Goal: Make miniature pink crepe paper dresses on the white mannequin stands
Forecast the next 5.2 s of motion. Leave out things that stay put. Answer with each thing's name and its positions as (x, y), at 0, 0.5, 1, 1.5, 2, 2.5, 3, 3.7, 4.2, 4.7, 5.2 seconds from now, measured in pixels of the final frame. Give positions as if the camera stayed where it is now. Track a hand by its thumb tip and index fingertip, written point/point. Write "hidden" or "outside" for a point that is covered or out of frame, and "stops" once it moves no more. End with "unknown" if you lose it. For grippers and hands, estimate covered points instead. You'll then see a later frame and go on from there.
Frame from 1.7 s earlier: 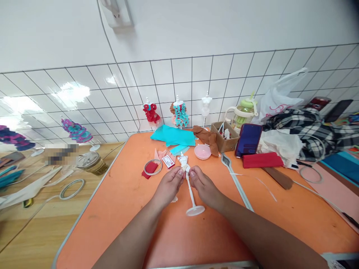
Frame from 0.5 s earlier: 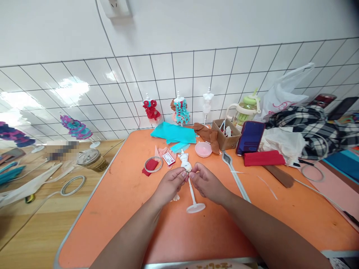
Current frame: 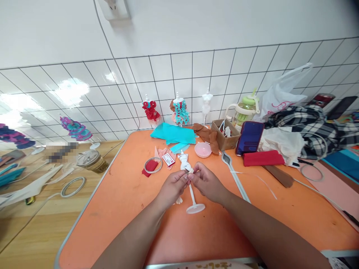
left hand: (190, 174)/(187, 184) (189, 176)/(186, 185) (184, 170)/(181, 181) (186, 172)/(183, 183) (184, 174)/(181, 184) (185, 177)/(180, 186) (185, 178)/(179, 186) (180, 175)/(174, 184) (184, 168)/(189, 170) (171, 161)/(174, 163) (183, 177)/(191, 161)
right hand: (188, 175)/(194, 177) (190, 174)/(195, 177) (188, 174)/(188, 178) (190, 174)/(192, 180) (189, 174)/(192, 181) (187, 176)/(190, 183) (187, 176)/(190, 183) (189, 171)/(191, 179) (182, 181)/(187, 174) (188, 173)/(188, 176) (190, 174)/(190, 181)

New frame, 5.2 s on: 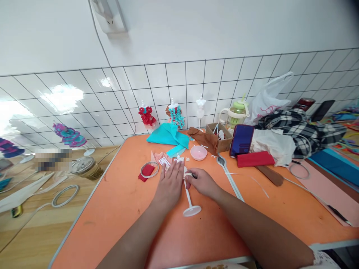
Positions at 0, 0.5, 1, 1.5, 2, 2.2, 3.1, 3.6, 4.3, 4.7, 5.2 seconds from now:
pleated pale pink crepe paper: (184, 175) (190, 177) (186, 176) (180, 187) (178, 198) (178, 191) (182, 173) (183, 175) (183, 175) (183, 174) (183, 172)
small black thread snips: (191, 174) (195, 175) (196, 177) (196, 177) (196, 181) (202, 169) hidden hidden hidden hidden hidden
left hand: (180, 179)/(186, 164) (188, 184)/(190, 189) (185, 184)/(191, 187) (184, 194)/(181, 165) (187, 189)/(192, 194) (184, 177)/(186, 180) (181, 176)/(181, 185) (182, 178)/(179, 189) (184, 177)/(182, 186) (184, 177)/(183, 185) (182, 174)/(182, 183)
right hand: (186, 177)/(186, 183) (183, 186)/(182, 174) (188, 185)/(190, 185) (190, 182)/(193, 184) (187, 185)/(190, 189) (193, 169)/(191, 172) (187, 177)/(186, 188) (185, 179)/(186, 186) (184, 177)/(184, 185) (184, 176)/(185, 185) (185, 174)/(189, 186)

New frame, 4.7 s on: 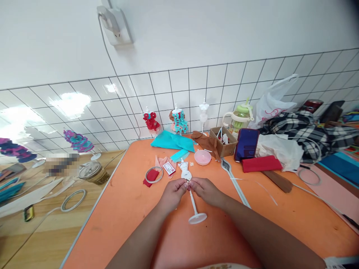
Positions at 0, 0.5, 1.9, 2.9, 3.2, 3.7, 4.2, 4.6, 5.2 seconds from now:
small black thread snips: hidden hidden hidden (201, 176) (210, 175) stops
left hand: (189, 183)/(188, 191) (188, 181)/(187, 190) (189, 184)/(187, 193) (179, 177)/(185, 167) (187, 181)/(189, 167) (188, 178)/(187, 176) (186, 177)/(185, 174) (185, 176)/(187, 172) (190, 185)/(191, 181)
right hand: (189, 182)/(190, 191) (191, 181)/(194, 193) (188, 182)/(190, 194) (197, 178)/(197, 176) (190, 183)/(190, 183) (190, 179)/(192, 181) (208, 173)/(206, 174) (187, 188)/(186, 188) (195, 183)/(192, 184)

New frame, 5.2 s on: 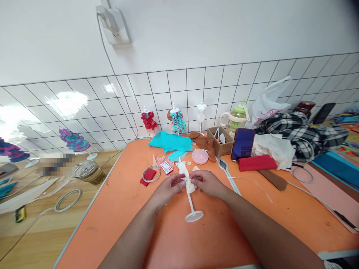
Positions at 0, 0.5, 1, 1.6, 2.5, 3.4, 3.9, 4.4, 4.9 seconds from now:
pleated pale pink crepe paper: (189, 183) (189, 184) (188, 185) (188, 180) (187, 184) (185, 181) (183, 177) (181, 176) (183, 184)
left hand: (187, 183)/(187, 179) (189, 185)/(189, 182) (189, 185)/(186, 184) (185, 180)/(184, 182) (185, 182)/(187, 186) (184, 176)/(182, 177) (183, 176)/(181, 173) (177, 172)/(174, 172) (187, 179)/(185, 176)
right hand: (192, 181)/(189, 182) (192, 179)/(187, 180) (188, 185)/(190, 181) (190, 180)/(189, 177) (187, 182)/(189, 182) (187, 178)/(191, 178) (190, 174)/(191, 168) (190, 174)/(189, 173) (187, 180)/(187, 178)

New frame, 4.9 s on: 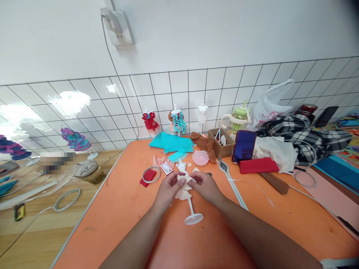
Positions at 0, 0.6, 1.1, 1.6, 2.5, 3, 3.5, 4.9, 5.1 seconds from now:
pleated pale pink crepe paper: (183, 186) (186, 184) (190, 182) (190, 193) (189, 187) (186, 183) (186, 180) (187, 190) (189, 187)
left hand: (187, 180)/(186, 178) (180, 175)/(179, 174) (190, 184)/(188, 185) (192, 195)/(190, 196) (185, 180)/(186, 176) (190, 184)/(186, 181) (188, 180)/(187, 172) (190, 183)/(190, 179) (194, 190)/(192, 186)
right hand: (187, 182)/(187, 179) (190, 176)/(192, 176) (192, 177)/(192, 170) (189, 182)/(183, 182) (192, 178)/(191, 177) (192, 177)/(192, 175) (194, 173)/(194, 172) (190, 177)/(190, 178) (192, 175)/(192, 176)

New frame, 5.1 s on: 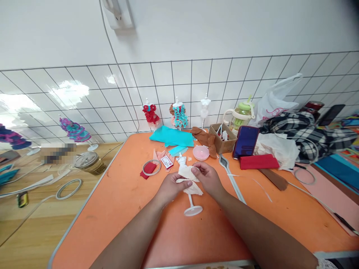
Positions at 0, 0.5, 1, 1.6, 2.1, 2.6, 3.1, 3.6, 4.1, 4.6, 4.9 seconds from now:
white miniature mannequin stand: (189, 193) (189, 193) (189, 193) (189, 193) (189, 193) (189, 193) (189, 193) (189, 193) (189, 193) (190, 190) (174, 189)
pleated pale pink crepe paper: (189, 180) (192, 172) (189, 172) (185, 166) (189, 168) (189, 173) (189, 167) (191, 172) (191, 172) (192, 176) (191, 172)
left hand: (194, 183)/(192, 179) (187, 173)/(188, 176) (190, 182)/(184, 167) (186, 175)/(180, 164) (184, 172)/(185, 169) (182, 169)/(185, 170) (189, 175)/(187, 166) (195, 182)/(193, 175) (186, 172)/(185, 174) (185, 166)/(177, 167) (188, 165)/(184, 161)
right hand: (193, 168)/(192, 170) (191, 171)/(191, 166) (193, 169)/(192, 163) (192, 169)/(189, 159) (192, 171)/(189, 161) (191, 170)/(189, 166) (197, 165)/(190, 161) (193, 169)/(192, 168) (191, 171)/(192, 170) (192, 178)/(192, 172) (193, 172)/(192, 167)

